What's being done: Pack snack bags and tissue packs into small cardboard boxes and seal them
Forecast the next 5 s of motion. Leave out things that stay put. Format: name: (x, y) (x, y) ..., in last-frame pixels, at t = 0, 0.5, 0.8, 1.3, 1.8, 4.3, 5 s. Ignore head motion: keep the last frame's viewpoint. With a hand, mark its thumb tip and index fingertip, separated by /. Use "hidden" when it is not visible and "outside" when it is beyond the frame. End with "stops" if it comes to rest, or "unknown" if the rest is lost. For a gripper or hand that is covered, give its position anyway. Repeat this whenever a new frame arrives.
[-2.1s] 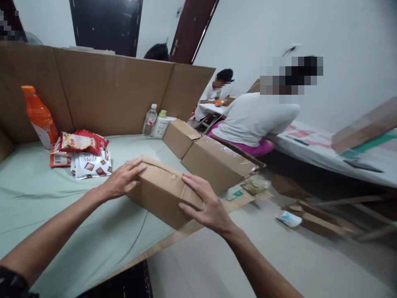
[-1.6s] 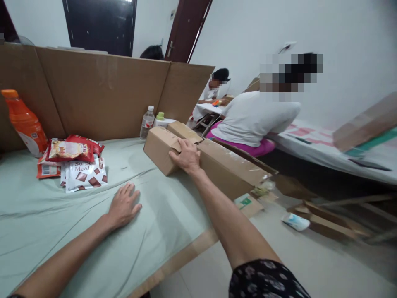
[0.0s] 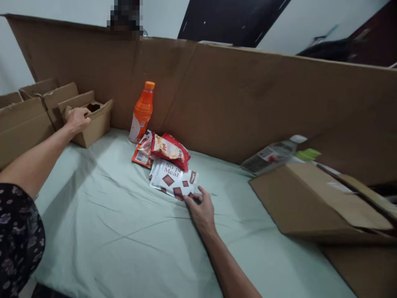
small cardboard box with torn flap: (89, 121) (125, 232) (153, 280) (140, 257) (137, 280) (153, 251) (149, 257)
red snack bag: (169, 151) (169, 151) (169, 151) (167, 148) hidden (149, 256) (149, 256)
white pouch with brown squares: (175, 180) (183, 189) (197, 213) stops
white pouch with brown squares: hidden hidden (169, 175) (169, 175) (169, 175) (169, 175) (344, 144)
left hand: (91, 120)/(91, 114) (67, 226)/(90, 236) (74, 274)/(109, 295) (73, 270)/(99, 280) (85, 259)/(101, 270) (112, 272)/(125, 276) (114, 269)/(111, 274)
right hand: (184, 194)/(195, 186) (193, 195)/(190, 192) (217, 205)/(214, 200) (172, 157)/(171, 151) (199, 240)/(204, 242) (174, 167)/(170, 151) (213, 207)/(206, 199)

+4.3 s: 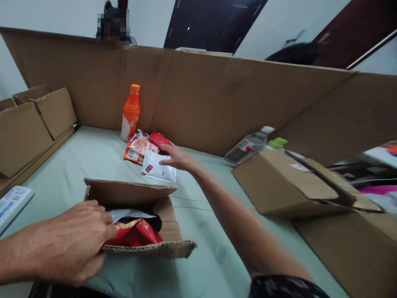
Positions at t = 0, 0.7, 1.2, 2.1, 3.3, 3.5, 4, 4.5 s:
small cardboard box with torn flap: (133, 219) (131, 226) (127, 238) (118, 240) (316, 288) (366, 297) (365, 258) (303, 254)
white pouch with brown squares: (159, 168) (268, 127) (118, 210) hidden hidden hidden hidden hidden
left hand: (103, 247)/(115, 249) (105, 248)/(103, 252) (107, 246)/(105, 253) (85, 217)/(88, 196) (240, 231)/(267, 223) (289, 236)/(317, 225) (295, 297)/(325, 283) (155, 254)/(163, 239)
right hand: (162, 161)/(158, 148) (190, 190)/(186, 184) (135, 211)/(124, 215) (142, 215)/(139, 212) outside/(328, 277) outside outside (207, 247)/(201, 235)

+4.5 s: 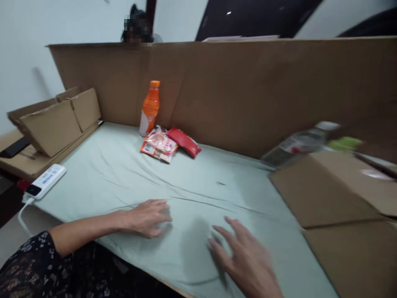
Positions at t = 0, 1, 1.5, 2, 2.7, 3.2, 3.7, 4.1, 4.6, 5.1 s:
black smartphone: (15, 147) (21, 149) (24, 151) (19, 168) (110, 181) (115, 188) (108, 179) (110, 180) (109, 184) (110, 185)
left hand: (161, 233)/(171, 223) (26, 159)/(18, 150) (31, 161)/(21, 158) (19, 182)/(22, 177) (109, 195)/(107, 176) (111, 181)/(127, 189) (102, 177)/(118, 178) (102, 178)/(117, 180) (99, 179)/(120, 182) (97, 180)/(120, 184)

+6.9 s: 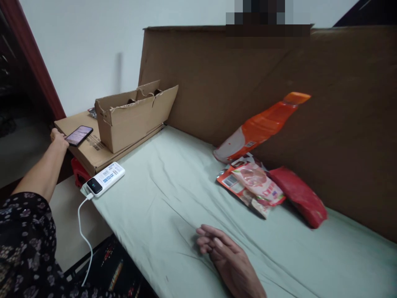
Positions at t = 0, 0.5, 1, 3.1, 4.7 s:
cardboard box with barcode flap: (125, 123) (125, 123) (127, 121) (267, 255) (315, 282)
red snack bag: (299, 195) (299, 195) (299, 195) hidden (286, 278)
pink and white snack packet: (257, 183) (257, 183) (257, 183) (257, 183) (309, 184)
left hand: (73, 115)/(76, 116) (82, 114)/(70, 108) (119, 136)/(91, 95) (208, 244)/(215, 183) (254, 260)/(306, 291)
right hand: (212, 236)/(202, 228) (213, 234)/(201, 225) (214, 230)/(200, 219) unknown

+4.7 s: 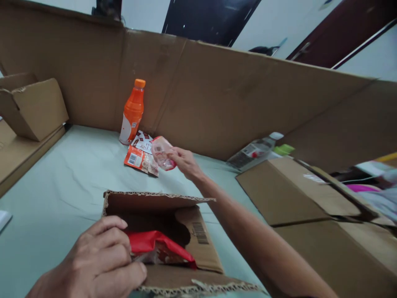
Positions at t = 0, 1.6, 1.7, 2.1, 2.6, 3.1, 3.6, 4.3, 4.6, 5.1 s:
cardboard box with barcode flap: (164, 244) hidden hidden (159, 243) (160, 280) (149, 253) (164, 253) (168, 257) (156, 251) (143, 240)
pink and white snack packet: (163, 153) (143, 228) (143, 228) (143, 228) (143, 228) (143, 228) (143, 228) hidden hidden hidden
white pouch with brown squares: (143, 142) (146, 143) (146, 143) (200, 125) (159, 221) (144, 210) (144, 210) (144, 210) hidden hidden
right hand: (166, 152)/(163, 157) (153, 155)/(150, 143) (150, 154)/(149, 144) (196, 148)/(193, 147) (189, 221)/(179, 221) (186, 217)/(173, 206) (250, 276)/(232, 239) (196, 220)/(187, 180) (189, 240)/(172, 222) (171, 261)/(153, 210)

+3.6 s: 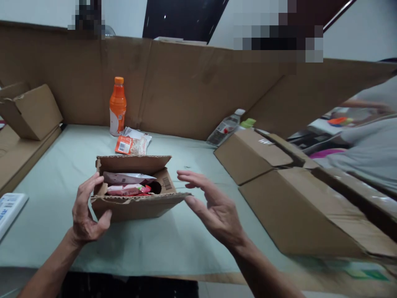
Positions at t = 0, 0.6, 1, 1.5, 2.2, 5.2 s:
cardboard box with barcode flap: (135, 190) (138, 191) (134, 195) (127, 193) (225, 160) (227, 155)
small open cardboard box: (32, 111) (32, 111) (32, 111) (32, 111) hidden (133, 193)
left hand: (107, 205)/(98, 182) (104, 197)/(107, 174) (105, 192)/(109, 173) (106, 202)/(112, 178) (160, 194)/(165, 179) (78, 212)/(89, 162)
right hand: (185, 194)/(178, 178) (157, 171)/(154, 150) (158, 189)/(149, 183) (151, 209)/(136, 177) (228, 167)/(234, 157) (157, 163)/(155, 161)

